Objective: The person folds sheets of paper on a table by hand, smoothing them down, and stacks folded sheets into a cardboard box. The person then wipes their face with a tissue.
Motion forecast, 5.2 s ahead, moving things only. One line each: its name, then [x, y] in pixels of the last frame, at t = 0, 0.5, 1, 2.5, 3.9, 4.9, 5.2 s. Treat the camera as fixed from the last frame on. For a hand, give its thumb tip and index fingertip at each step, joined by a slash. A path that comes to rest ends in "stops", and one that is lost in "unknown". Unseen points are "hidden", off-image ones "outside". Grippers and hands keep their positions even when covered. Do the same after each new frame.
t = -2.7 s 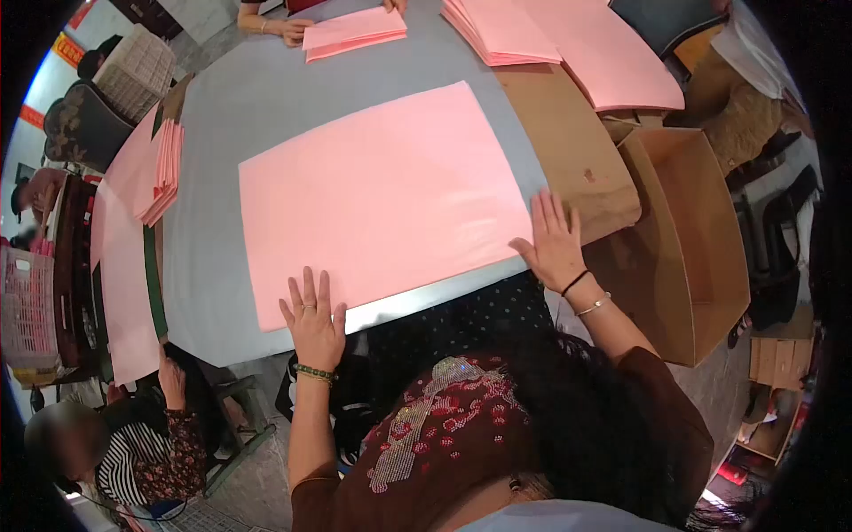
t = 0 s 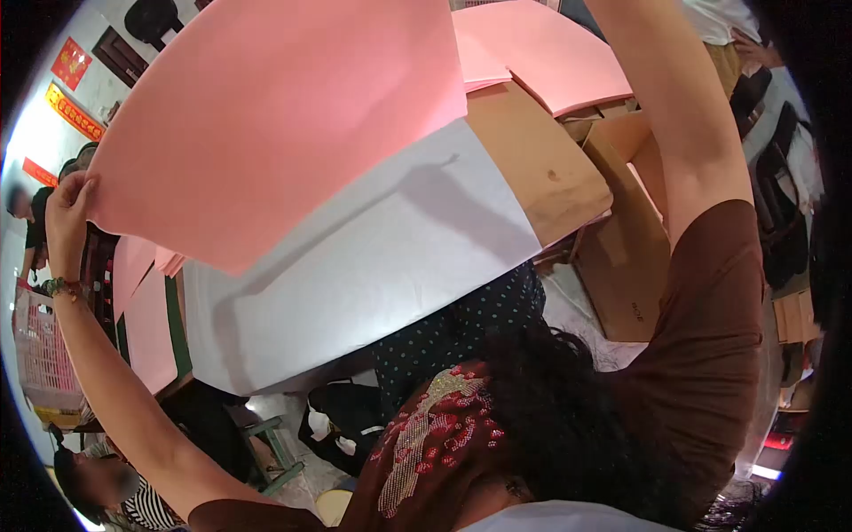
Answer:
pink paper sheet: hidden hidden [292, 88] [371, 212] [382, 216] [404, 252] [384, 257]

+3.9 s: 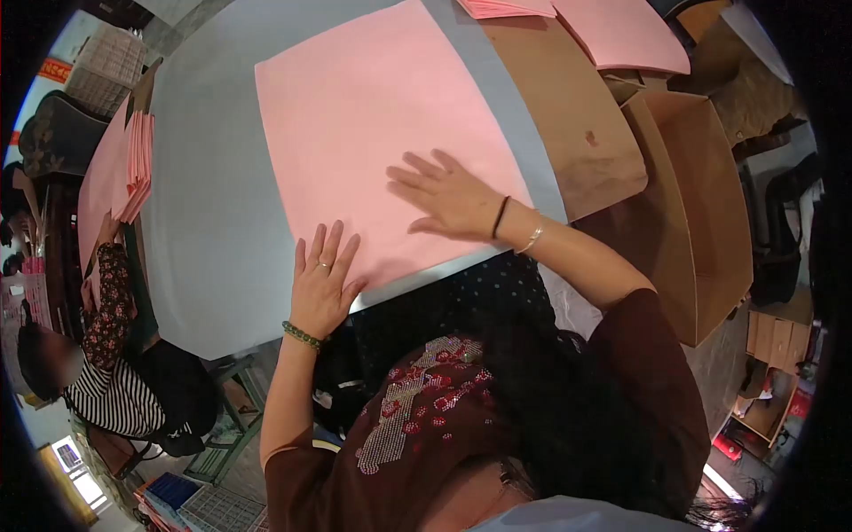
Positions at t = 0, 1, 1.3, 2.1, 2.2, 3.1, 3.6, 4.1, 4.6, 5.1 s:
pink paper sheet: [379, 146] [407, 200] [389, 217] [380, 186] [379, 174] [387, 121] [387, 107] [387, 100] stops
left hand: [359, 280]/[351, 235] [318, 339]/[331, 322] [260, 337]/[255, 326] [315, 261]/[319, 243] [312, 261]/[316, 242] [287, 196]/[293, 208] [283, 179]/[285, 192] [289, 180]/[280, 180] [288, 169]/[271, 157] [291, 164]/[279, 152]
right hand: [415, 223]/[397, 179] [546, 258]/[530, 256] [550, 242]/[546, 237] [558, 174]/[560, 160] [558, 148]/[560, 134] [496, 102]/[515, 78] [495, 127]/[518, 69] [487, 111]/[489, 81] [484, 102]/[481, 77] [486, 97]/[487, 75]

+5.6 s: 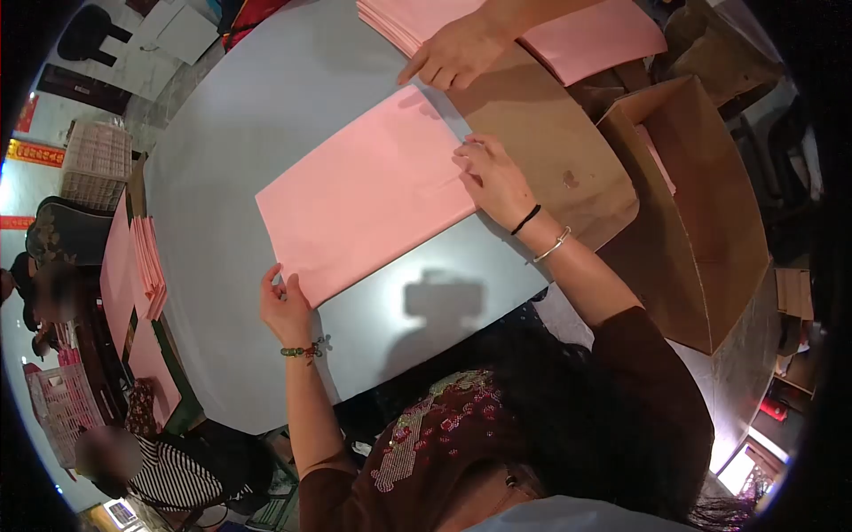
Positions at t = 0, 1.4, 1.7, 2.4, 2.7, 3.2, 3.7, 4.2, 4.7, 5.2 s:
pink paper sheet: [369, 194] [349, 215] [347, 210] [338, 196] [322, 209] [318, 216] [325, 218] [328, 218] [348, 217] [380, 191]
left hand: [292, 276]/[277, 265] [298, 292]/[297, 284] [297, 287]/[295, 279] [306, 278]/[305, 271] [290, 288]/[289, 280] [292, 295]/[289, 286] [293, 297]/[291, 287] [291, 297]/[290, 286] [299, 309]/[291, 297] [402, 303]/[386, 257]
right hand: [467, 176]/[460, 155] [471, 176]/[465, 166] [470, 175]/[464, 164] [382, 203]/[357, 178] [285, 243]/[258, 218] [283, 254]/[263, 228] [287, 254]/[263, 230] [285, 252]/[263, 225] [285, 247]/[265, 221] [292, 232]/[279, 208]

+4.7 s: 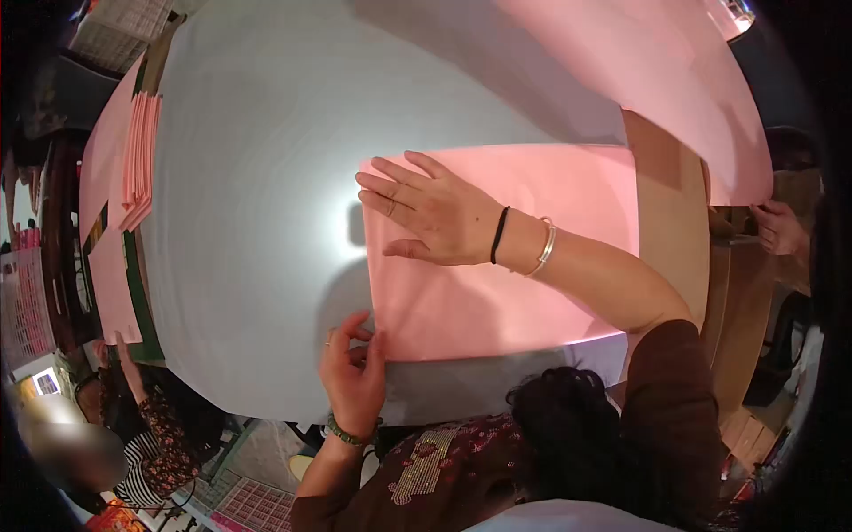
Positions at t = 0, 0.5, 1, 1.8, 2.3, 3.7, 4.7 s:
pink paper sheet: [503, 253] [550, 238] [549, 237] [542, 256] [550, 263] [542, 260] [568, 275]
left hand: [377, 336]/[366, 314] [512, 375]/[523, 323] unknown
right hand: [391, 248]/[369, 191] [422, 242]/[404, 185] [428, 234]/[405, 176] [423, 197]/[390, 175] [470, 215]/[445, 182] [542, 216]/[550, 166] [534, 310]/[565, 256]

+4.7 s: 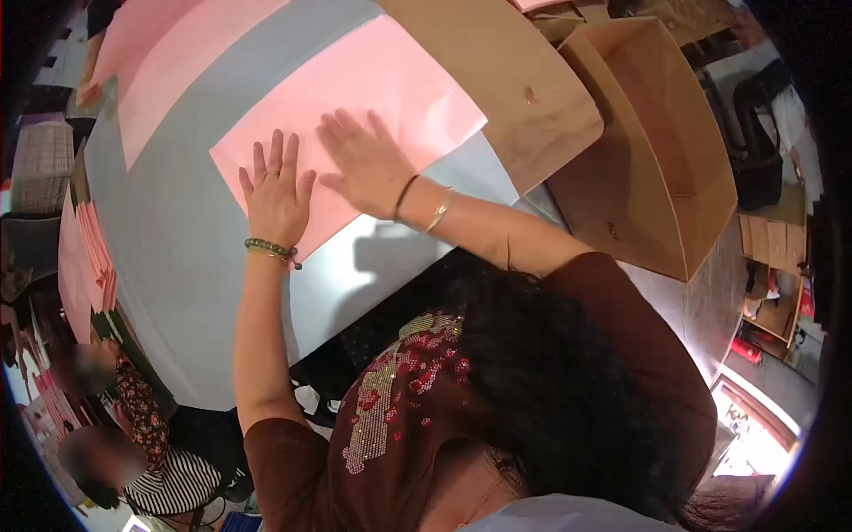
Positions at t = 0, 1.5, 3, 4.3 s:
pink paper sheet: [349, 136] [330, 189] [383, 225] [357, 170]
left hand: [307, 173]/[293, 138] [365, 329]/[351, 314] [340, 300]/[339, 283] [296, 237]/[271, 219]
right hand: [330, 173]/[327, 124] [393, 268]/[350, 227] [479, 224]/[467, 213] [445, 156]/[433, 140]

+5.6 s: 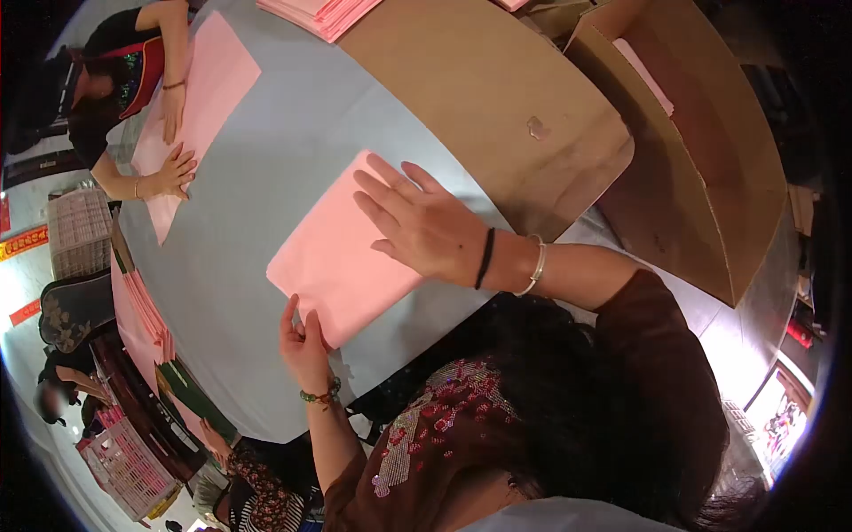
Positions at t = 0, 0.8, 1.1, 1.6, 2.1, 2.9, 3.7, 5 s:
pink paper sheet: [353, 250] [349, 253] [350, 253] [343, 262] [346, 267] [359, 272] [364, 265] [356, 261]
left hand: [312, 311]/[298, 294] [307, 311]/[296, 298] [310, 316]/[296, 301] [304, 334]/[272, 321] [411, 315]/[391, 272] [413, 318]/[382, 271] [411, 316]/[386, 272] [388, 327]/[357, 286]
right hand: [384, 244]/[368, 197] [377, 237]/[361, 186] [378, 239]/[361, 188] [380, 236]/[359, 188] [380, 237]/[359, 188] [427, 324]/[416, 264] [474, 275]/[477, 239] [437, 310]/[423, 246]

